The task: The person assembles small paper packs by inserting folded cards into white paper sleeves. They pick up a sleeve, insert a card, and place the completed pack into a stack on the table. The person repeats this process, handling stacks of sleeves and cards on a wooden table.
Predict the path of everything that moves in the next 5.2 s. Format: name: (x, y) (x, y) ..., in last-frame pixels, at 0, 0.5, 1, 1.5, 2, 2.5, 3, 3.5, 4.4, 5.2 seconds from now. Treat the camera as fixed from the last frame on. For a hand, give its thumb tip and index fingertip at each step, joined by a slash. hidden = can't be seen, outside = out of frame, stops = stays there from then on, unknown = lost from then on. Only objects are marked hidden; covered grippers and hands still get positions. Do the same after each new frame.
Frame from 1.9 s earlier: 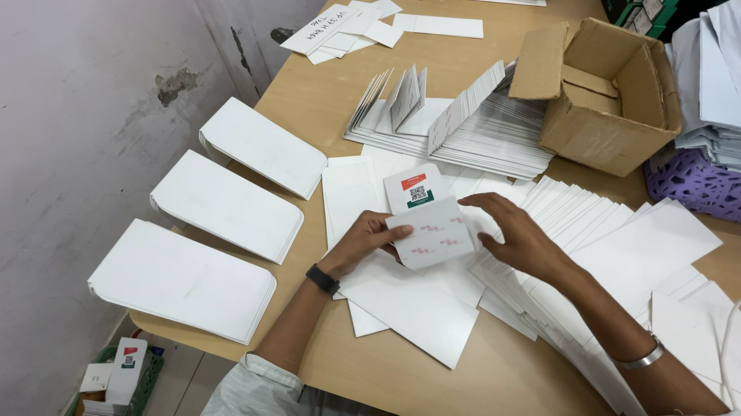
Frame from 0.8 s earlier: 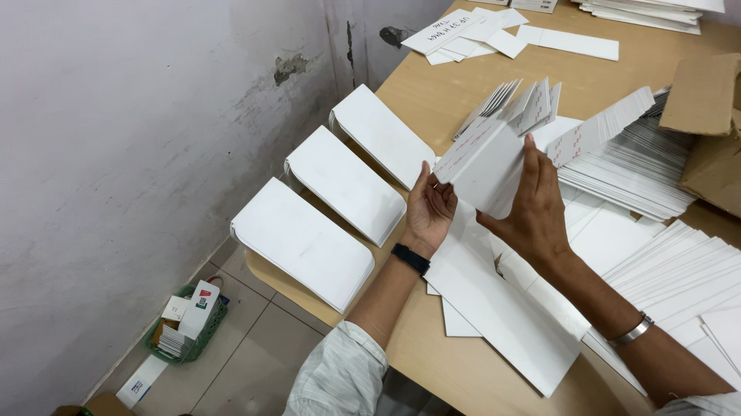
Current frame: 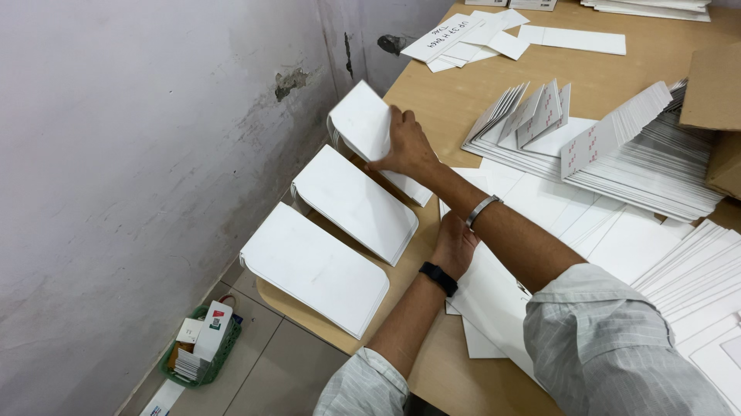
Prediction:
white folded card stand: (373, 133) (383, 146) (393, 154) stops
folded card stand with large QR code: hidden hidden hidden hidden (524, 185) (534, 186) (576, 183) (538, 161) (347, 195) (353, 208)
bunch of nested folded card stands: (523, 122) (523, 122) (531, 123) (542, 154) (563, 158) (562, 167) stops
left hand: (469, 201)/(480, 202) (469, 204)/(482, 203) (472, 199)/(486, 205) (502, 211)/(481, 202) (519, 240)/(474, 190) (525, 248)/(477, 190) (527, 236)/(515, 207) (505, 232)/(511, 229) (506, 220)/(509, 219) (495, 219)/(494, 211)
right hand: (371, 171)/(396, 110) (379, 179)/(411, 136) (485, 135)/(486, 141) (530, 176)/(525, 175) (541, 202)/(555, 208) (541, 202)/(538, 216) (670, 123)/(643, 148) (503, 233)/(605, 144) (355, 240)/(383, 161) (382, 241)/(395, 181)

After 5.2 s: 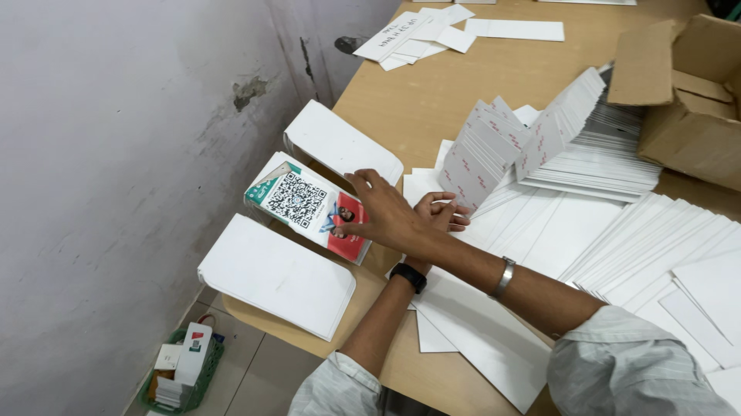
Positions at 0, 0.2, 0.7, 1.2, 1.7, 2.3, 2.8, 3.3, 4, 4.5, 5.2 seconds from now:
white folded card stand: hidden hidden (454, 201) (491, 196) (487, 188) (426, 162) (280, 220) (252, 264) (262, 274) (283, 278) (283, 278)
white folded card stand: hidden hidden hidden hidden hidden hidden (499, 207) (499, 207) (499, 207) (498, 212) (517, 218)
left hand: (452, 204)/(452, 197) (435, 203)/(424, 190) (471, 222)/(438, 179) (498, 235)/(441, 173) (482, 222)/(471, 201) (412, 187)/(430, 200) (447, 186)/(451, 187) (450, 186)/(455, 189) (461, 195)/(458, 193) (469, 216)/(463, 198) (473, 223)/(477, 214)
right hand: (343, 235)/(350, 176) (424, 206)/(415, 153) (472, 197)/(433, 172) (519, 202)/(459, 169) (537, 207)/(471, 137) (443, 232)/(466, 137) (313, 289)/(329, 186) (287, 316)/(291, 228) (307, 321)/(308, 254) (524, 223)/(547, 209) (546, 237)/(550, 246)

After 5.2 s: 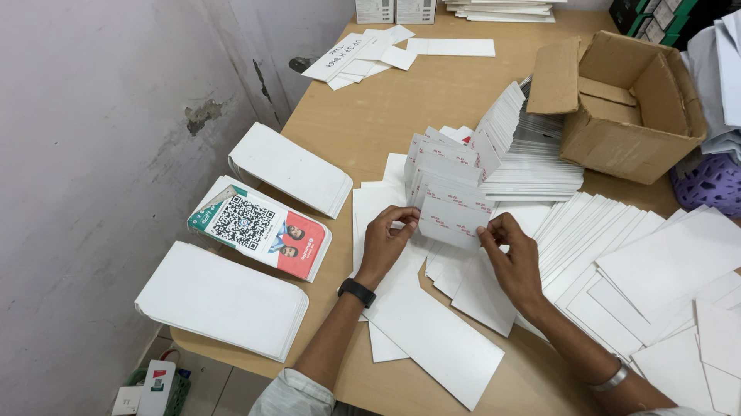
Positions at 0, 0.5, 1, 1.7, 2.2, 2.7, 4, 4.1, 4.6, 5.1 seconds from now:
white folded card stand: (453, 215) (415, 205) (385, 164) (249, 210) (264, 223) stops
white folded card stand: hidden hidden hidden (447, 213) (447, 213) (442, 215) (445, 213) (451, 214) (495, 212) (474, 203)
left hand: (415, 224)/(419, 214) (449, 242)/(448, 231) (378, 203)/(401, 224) (414, 199)/(433, 218) (411, 204)/(425, 214) (410, 219)/(409, 206) (418, 220)/(415, 201) (418, 220)/(419, 205) (432, 233)/(440, 198) (428, 239)/(426, 228)
right hand: (479, 230)/(485, 238) (456, 199)/(446, 194) (405, 233)/(438, 148) (283, 265)/(292, 189) (301, 267)/(307, 207) (460, 245)/(469, 239) (461, 249)/(470, 232) (466, 243)/(476, 235) (543, 205)/(536, 213) (538, 136)/(510, 150)

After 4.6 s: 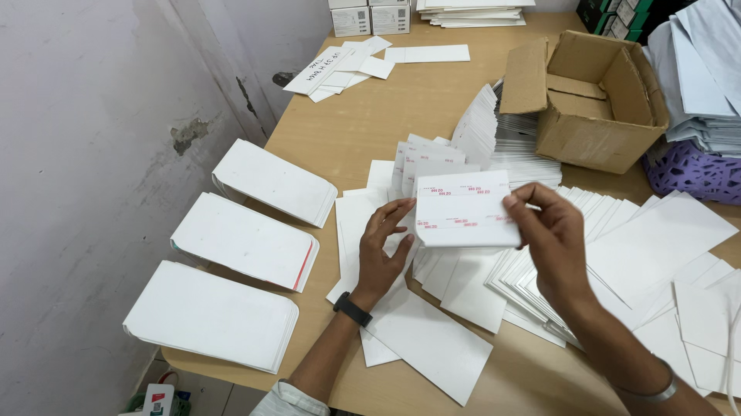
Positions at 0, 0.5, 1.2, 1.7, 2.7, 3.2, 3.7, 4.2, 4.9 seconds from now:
white folded card stand: (465, 210) (447, 204) (323, 150) (261, 154) (277, 178) stops
white folded card stand: hidden hidden hidden hidden hidden (435, 245) (434, 245) (440, 245) (400, 247)
left hand: (410, 236)/(414, 201) (406, 242)/(405, 231) (349, 210)/(335, 198) (382, 214)/(368, 207) (391, 219)/(377, 212) (400, 229)/(397, 227) (410, 227)/(405, 226) (415, 229)/(413, 233) (369, 210)/(377, 212)
right hand: (508, 201)/(504, 209) (499, 136)/(477, 151) (318, 207)/(357, 138) (269, 195)/(286, 132) (283, 207)/(304, 167) (319, 220)/(314, 182) (463, 253)/(465, 214) (450, 262)/(458, 223) (449, 269)/(442, 253)

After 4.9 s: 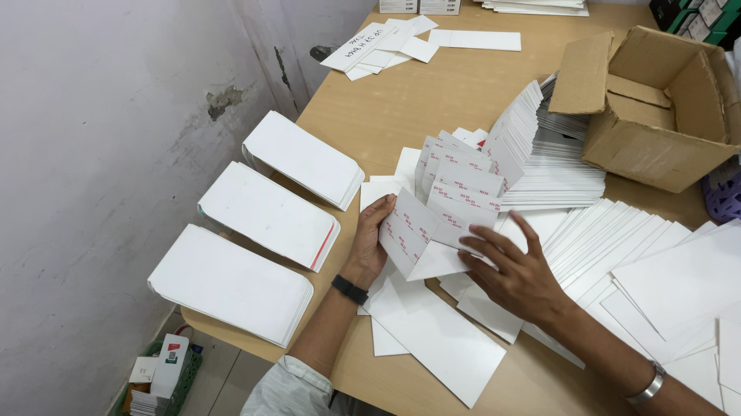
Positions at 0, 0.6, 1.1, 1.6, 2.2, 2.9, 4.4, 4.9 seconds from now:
white folded card stand: (419, 240) (402, 169) (245, 174) (255, 197) (262, 206) stops
white folded card stand: (463, 208) (463, 208) (463, 208) (463, 208) (463, 208) (449, 232) (199, 250) (203, 271)
left hand: (391, 198)/(400, 201) (395, 198)/(407, 204) (411, 197)/(420, 202) (413, 196)/(422, 202) (413, 204)/(411, 199) (421, 214)/(427, 230) (364, 180)/(402, 179) (368, 180)/(404, 178)
right hand: (468, 271)/(462, 254) (416, 179)/(395, 201) (257, 228)/(290, 156) (262, 242)/(285, 178) (318, 235)/(324, 187) (453, 270)/(473, 205) (222, 295)/(241, 205) (226, 312)/(246, 236)

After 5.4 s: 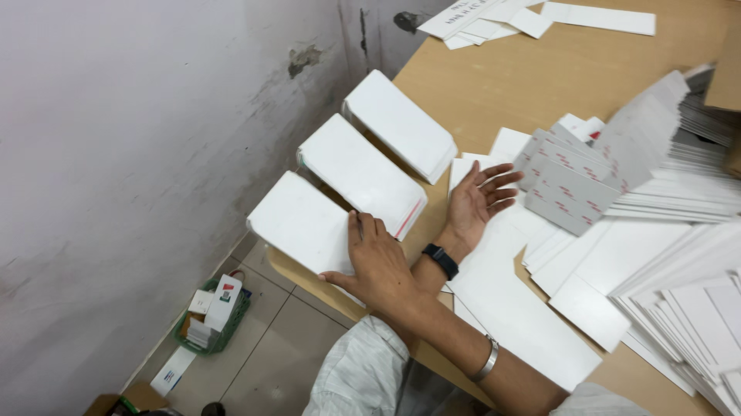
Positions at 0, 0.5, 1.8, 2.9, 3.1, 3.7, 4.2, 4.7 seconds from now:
white folded card stand: (307, 228) (319, 240) stops
white folded card stand: (570, 199) (552, 189) (521, 219) (375, 101) (378, 113) (394, 122) stops
white folded card stand: hidden hidden hidden (544, 175) (544, 175) (544, 175) (536, 183) (549, 192)
left hand: (474, 161)/(510, 166) (520, 207)/(509, 179) (465, 168)/(465, 203) (512, 202)/(507, 196) (512, 194)/(515, 202) (507, 190)/(511, 194) (512, 177)/(502, 177) (518, 183)/(513, 177)
right hand: (320, 277)/(357, 215) (566, 218)/(606, 191) (529, 261)/(617, 191) (382, 149)/(412, 84) (387, 161)/(412, 101) (411, 164)/(427, 121) (563, 229)/(592, 190) (584, 209)/(589, 207)

